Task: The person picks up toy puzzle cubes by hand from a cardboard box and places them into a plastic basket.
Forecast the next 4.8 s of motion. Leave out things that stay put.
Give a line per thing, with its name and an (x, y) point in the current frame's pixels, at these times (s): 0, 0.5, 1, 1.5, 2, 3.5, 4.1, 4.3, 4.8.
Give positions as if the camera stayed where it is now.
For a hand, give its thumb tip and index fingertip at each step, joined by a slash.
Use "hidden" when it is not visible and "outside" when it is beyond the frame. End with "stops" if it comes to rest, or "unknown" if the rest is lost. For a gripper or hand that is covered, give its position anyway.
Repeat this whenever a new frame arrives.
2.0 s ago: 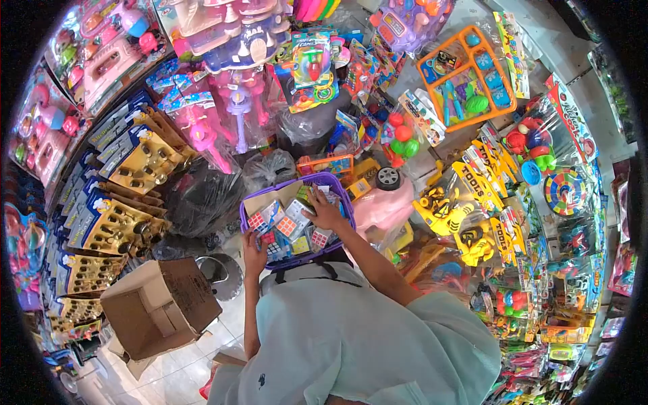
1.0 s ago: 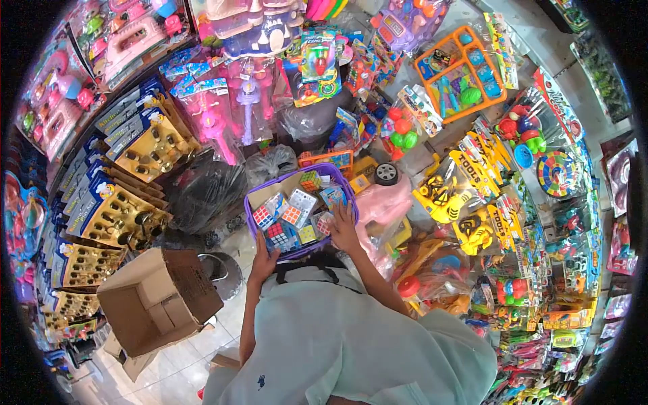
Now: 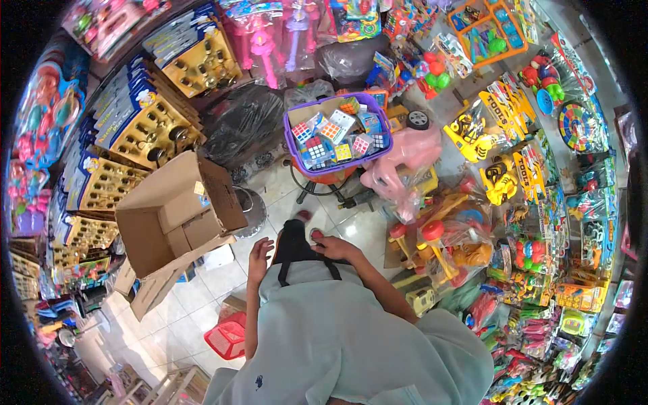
small puzzle cube in clear wrapper: (199, 188) (199, 188) (199, 188) (199, 188) (197, 190) (176, 207) (227, 195) (267, 200) (301, 160)
black puzzle cube in blue card pack: (205, 200) (205, 200) (205, 200) (213, 184) (209, 189) (191, 207) (321, 238) (342, 244) (348, 207)
left hand: (267, 244)/(269, 239) (216, 245)/(223, 238) (159, 234)/(167, 230) (191, 202)/(193, 199) (201, 199)/(192, 182) (165, 215)/(173, 208) (213, 208)/(218, 194) (258, 213)/(257, 194) (294, 165)/(292, 153)
right hand: (313, 248)/(313, 240) (225, 224)/(222, 229) (175, 187)/(178, 190) (207, 193)/(211, 182) (210, 194)/(206, 177) (182, 220)/(193, 198) (328, 247)/(326, 232) (353, 249)/(348, 240) (356, 208)/(356, 202)

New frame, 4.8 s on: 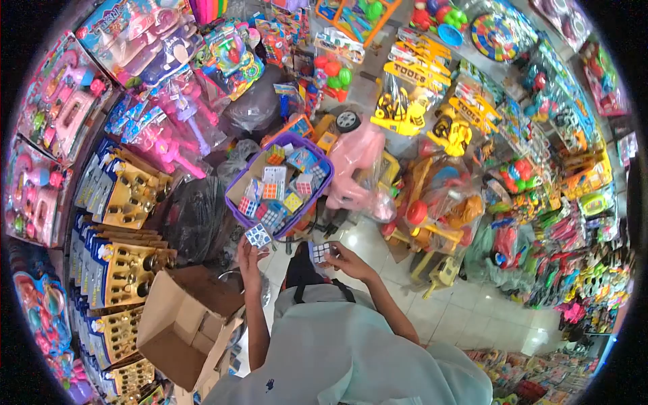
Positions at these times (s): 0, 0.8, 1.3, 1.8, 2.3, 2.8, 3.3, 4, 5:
purple plastic basket: (279, 184) (279, 184) (279, 184) (279, 184) (270, 181) (270, 178) (277, 179) (352, 235) (426, 321)
small puzzle cube in clear wrapper: (258, 237) (250, 182) (270, 201) stops
black puzzle cube in blue card pack: (322, 253) (288, 170) stops
left hand: (253, 248)/(246, 237) (247, 195)/(243, 187) (234, 214)/(232, 214) (235, 209)/(233, 211) (245, 196)/(237, 192) (260, 191)/(258, 194) (247, 181)/(260, 195) (309, 219)/(305, 241) (436, 283)/(422, 286)
right hand: (326, 255)/(326, 246) (286, 177)/(285, 161) (290, 156)/(292, 141) (320, 155)/(327, 152) (296, 153)/(305, 166) (272, 179)/(285, 188) (277, 189)/(284, 198) (358, 247)/(354, 269) (431, 342)/(414, 345)

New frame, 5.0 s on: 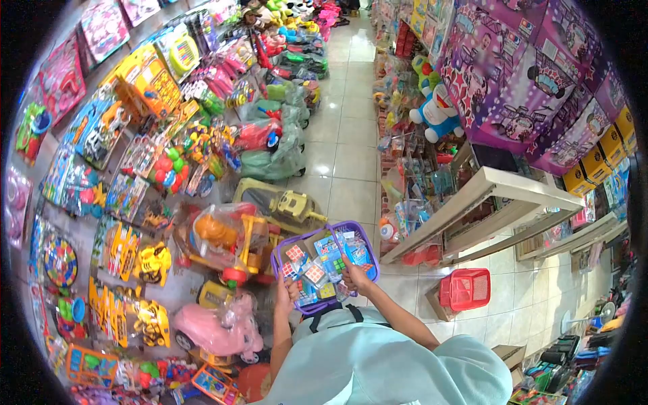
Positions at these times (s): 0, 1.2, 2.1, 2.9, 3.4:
purple plastic basket: (324, 265) (330, 169) (357, 116) (347, 85) (348, 75)
left hand: (279, 272)/(285, 287) (296, 171)/(300, 184) (342, 106)/(340, 116) (330, 80)/(329, 86) (327, 73)/(329, 79)
right hand: (345, 256)/(352, 275) (349, 162)/(356, 176) (385, 119)/(384, 131) (364, 82)/(364, 91) (358, 72)/(362, 78)

